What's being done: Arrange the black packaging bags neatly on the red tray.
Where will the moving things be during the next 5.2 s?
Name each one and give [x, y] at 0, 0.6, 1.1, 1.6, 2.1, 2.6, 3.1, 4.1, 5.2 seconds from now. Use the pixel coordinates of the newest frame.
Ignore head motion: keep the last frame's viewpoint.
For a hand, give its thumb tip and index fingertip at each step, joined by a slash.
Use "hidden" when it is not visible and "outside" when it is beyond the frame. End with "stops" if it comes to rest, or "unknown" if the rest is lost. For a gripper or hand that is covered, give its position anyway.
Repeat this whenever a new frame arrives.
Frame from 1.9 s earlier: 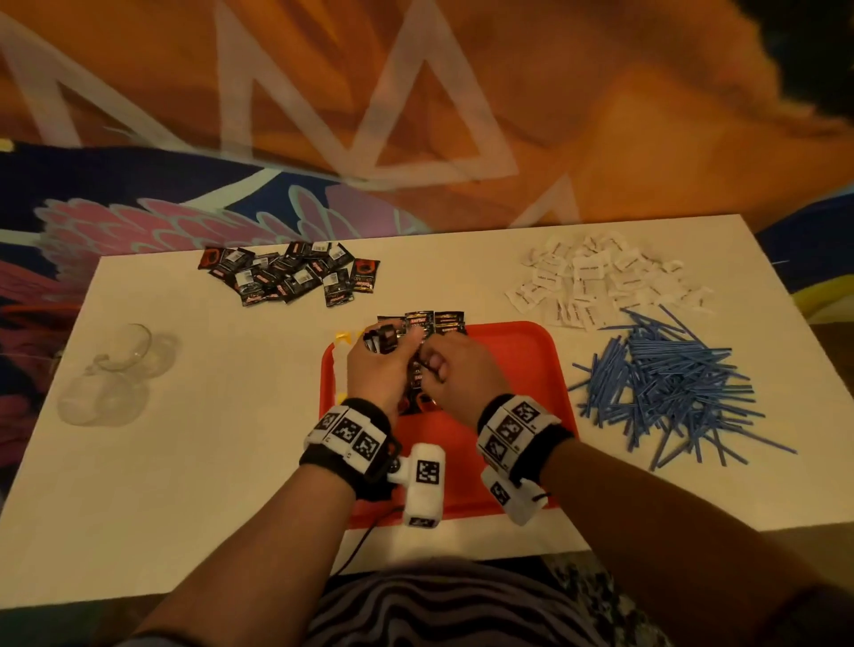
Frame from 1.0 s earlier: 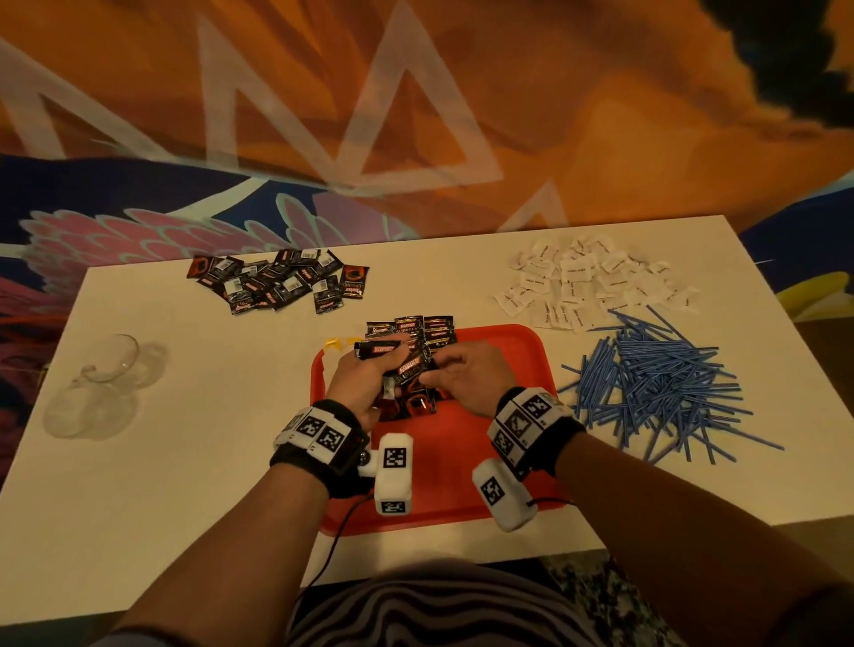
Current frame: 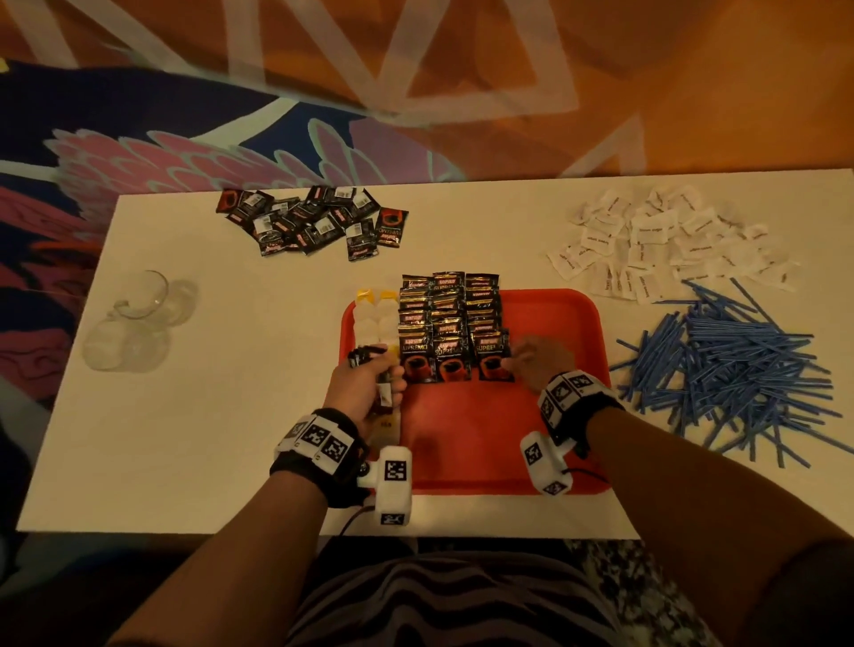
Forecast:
small stack of black sachets: [374, 365] [368, 378] [382, 355] [384, 322] [370, 320] [368, 348] [316, 398] [330, 402] [375, 337]
black coffee sachet: hidden hidden [412, 373] [438, 323] [429, 340] [412, 361] [433, 381] [417, 374] hidden
left hand: [392, 358]/[395, 356] [383, 370]/[391, 367] [421, 352]/[409, 340] [436, 301]/[426, 311] [406, 312]/[403, 309] [399, 348]/[401, 342] [335, 372]/[342, 378] [328, 383]/[341, 384] [416, 332]/[411, 322]
right hand: [501, 360]/[509, 355] [498, 355]/[508, 352] [467, 341]/[479, 342] [442, 337]/[445, 334] [432, 348]/[441, 336] [420, 380]/[427, 376] [442, 392]/[450, 387] [433, 373]/[445, 373] [429, 360]/[440, 358]

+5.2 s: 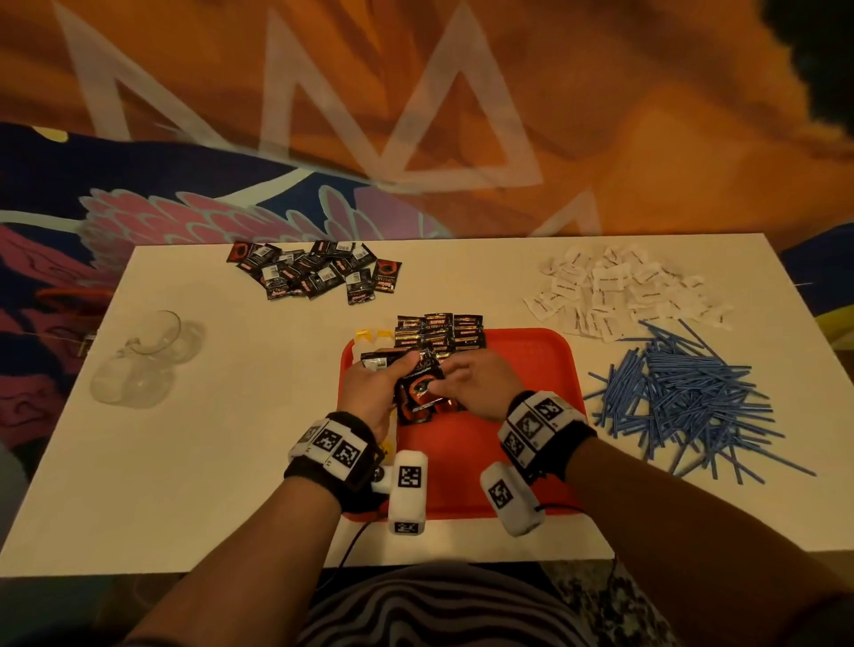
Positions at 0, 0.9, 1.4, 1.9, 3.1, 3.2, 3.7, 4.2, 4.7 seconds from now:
small stack of black sachets: [380, 362] [371, 393] [345, 415] [353, 417] hidden hidden hidden hidden hidden
black coffee sachet: [423, 386] [444, 407] [446, 403] [444, 407] stops
black coffee sachet: hidden hidden hidden hidden [443, 384] [442, 388] [441, 399] [475, 403] [476, 403]
left hand: [416, 357]/[412, 348] [391, 377]/[392, 385] [361, 398]/[364, 402] [357, 402]/[370, 400] [430, 360]/[433, 353] [429, 359]/[429, 349] [422, 379]/[437, 376] [425, 385]/[429, 383] [424, 436]/[440, 402]
right hand: [427, 382]/[436, 381] [455, 408]/[458, 401] [457, 408]/[463, 402] [461, 406]/[468, 399] [448, 390]/[456, 385] [451, 397]/[455, 390] [447, 409]/[445, 399] [483, 402]/[485, 402] [480, 404]/[491, 400]

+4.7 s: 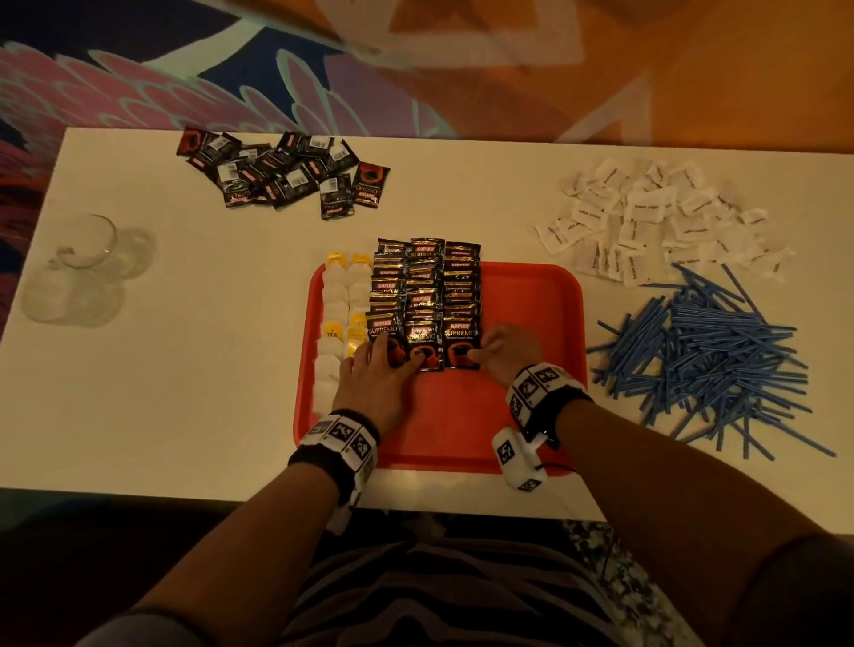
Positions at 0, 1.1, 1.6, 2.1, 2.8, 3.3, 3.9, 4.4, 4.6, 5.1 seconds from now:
bunch of black sachets: [311, 172] [311, 172] [311, 172] [299, 178] [191, 287] [202, 297] [207, 318] [213, 330] [209, 331] [190, 343]
few black sachets: hidden hidden hidden hidden [219, 262] [219, 262] [223, 251] [261, 277] [264, 284] [254, 295]
left hand: [397, 383]/[419, 345] [385, 375]/[391, 344] [336, 233]/[342, 204] [352, 209]/[353, 173] [234, 313]/[231, 283] [211, 308]/[192, 286] [224, 327]/[206, 307] [223, 346]/[197, 321] [215, 346]/[199, 321] [191, 356]/[162, 317]
right hand: [466, 350]/[479, 346] [462, 337]/[478, 344] [403, 326]/[414, 334] [352, 319]/[357, 325] [248, 313]/[263, 311] [239, 324]/[240, 303] [236, 276]/[231, 250] [266, 295]/[253, 264] [263, 306]/[258, 286] [240, 288]/[250, 284]

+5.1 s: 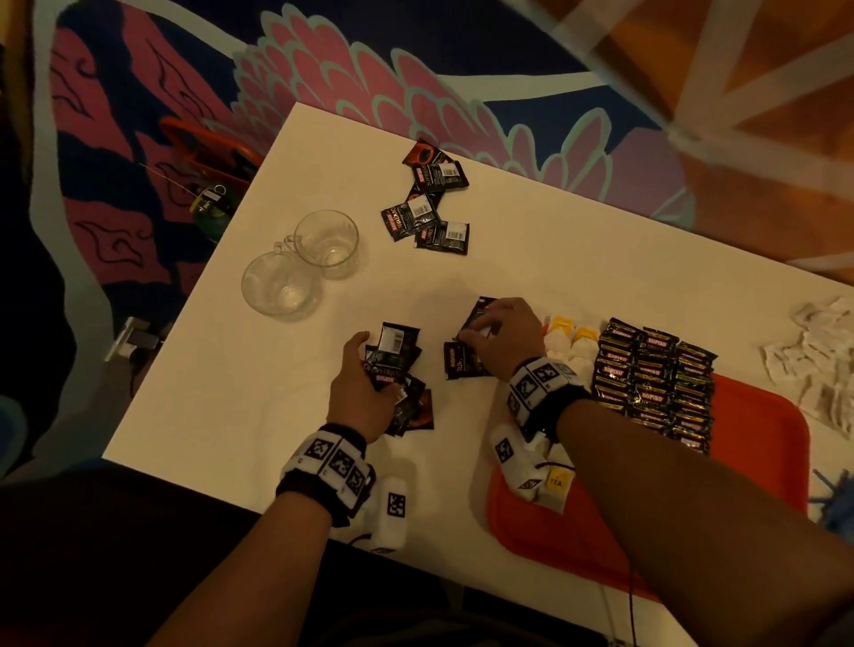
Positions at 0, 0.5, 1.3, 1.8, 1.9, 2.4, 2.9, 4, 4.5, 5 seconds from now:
bunch of black sachets: [396, 374] [418, 409] [486, 371] [559, 380] [591, 357] [723, 429] [767, 468] [813, 458] [807, 465] [789, 473]
few black sachets: [471, 340] [461, 366] hidden hidden hidden hidden hidden hidden hidden hidden
left hand: [392, 387]/[369, 335] [407, 443]/[400, 390] [479, 343]/[508, 348] [581, 370]/[603, 371] [612, 357]/[634, 355] [841, 455]/[821, 439] [784, 447]/outside outside outside/[853, 414] [833, 413]/[842, 420]
right hand: [463, 330]/[470, 328] [470, 377]/[477, 343] [476, 366]/[478, 333] [564, 378]/[604, 302] [580, 399]/[621, 295] [694, 494]/[676, 370] [759, 542]/[752, 391] [793, 541]/[812, 415] [809, 570]/[778, 444] [797, 579]/[752, 432]

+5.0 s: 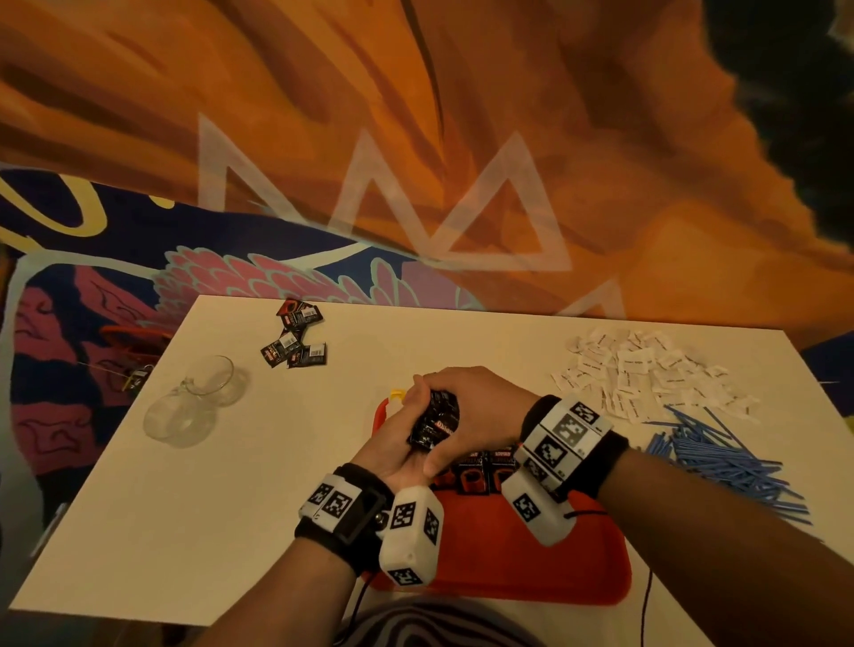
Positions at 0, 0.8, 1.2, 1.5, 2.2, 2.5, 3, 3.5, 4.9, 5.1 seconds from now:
bunch of black sachets: [434, 420] [421, 411] [426, 407] [430, 419] [451, 434] [436, 442] [360, 485] [321, 500] [411, 445] [408, 418]
black coffee sachet: hidden hidden [464, 389] [489, 402] [492, 443] [479, 468] [459, 484] [441, 477] stops
left hand: [421, 377]/[460, 385] [426, 411]/[447, 404] [452, 402]/[460, 396] [452, 416]/[454, 398] [487, 425]/[480, 413] [471, 442]/[467, 423] [381, 467]/[385, 473] [340, 482]/[346, 485] [424, 403]/[441, 415] [440, 423]/[431, 398]
right hand: [422, 470]/[408, 403] [401, 430]/[432, 344] [456, 408]/[468, 406] [493, 409]/[487, 394] [499, 457]/[499, 453] [488, 481]/[494, 478] [468, 486]/[474, 481] [450, 477]/[458, 476] [466, 446]/[452, 440] [464, 438]/[458, 431]

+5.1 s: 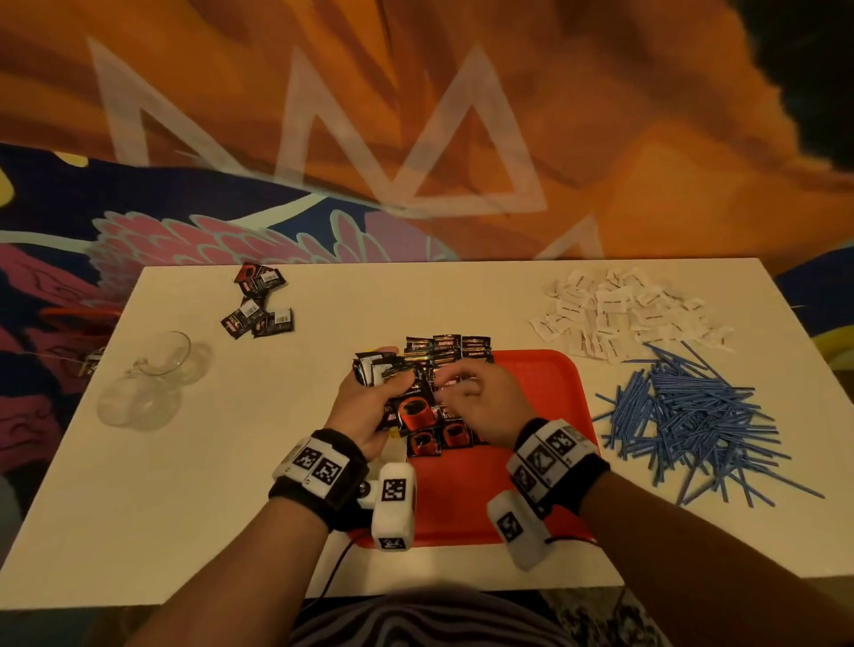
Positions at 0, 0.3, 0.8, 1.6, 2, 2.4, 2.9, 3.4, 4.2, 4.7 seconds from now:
bunch of black sachets: [380, 380] [384, 390] [358, 431] [352, 445] [368, 432] [396, 432] [402, 406] [398, 431] [377, 454] [397, 445]
black coffee sachet: [415, 406] [420, 408] [465, 432] [452, 444] stops
black coffee sachet: hidden hidden hidden hidden [391, 420] [429, 398] [437, 426] [472, 432] [487, 440] [487, 443]
left hand: [414, 382]/[403, 357] [415, 379]/[412, 369] [378, 412]/[382, 417] [364, 427]/[377, 430] [397, 428]/[395, 416] [402, 382]/[420, 408] [437, 400]/[430, 387] [418, 417]/[420, 417] [395, 433]/[399, 440] [417, 433]/[422, 437]
right hand: [440, 396]/[433, 389] [426, 412]/[435, 405] [477, 435]/[481, 428] [462, 440]/[475, 436] [447, 426]/[456, 431] [447, 398]/[442, 389] [443, 433]/[451, 431] [485, 440]/[485, 437] [495, 449]/[504, 440] [484, 425]/[489, 425]

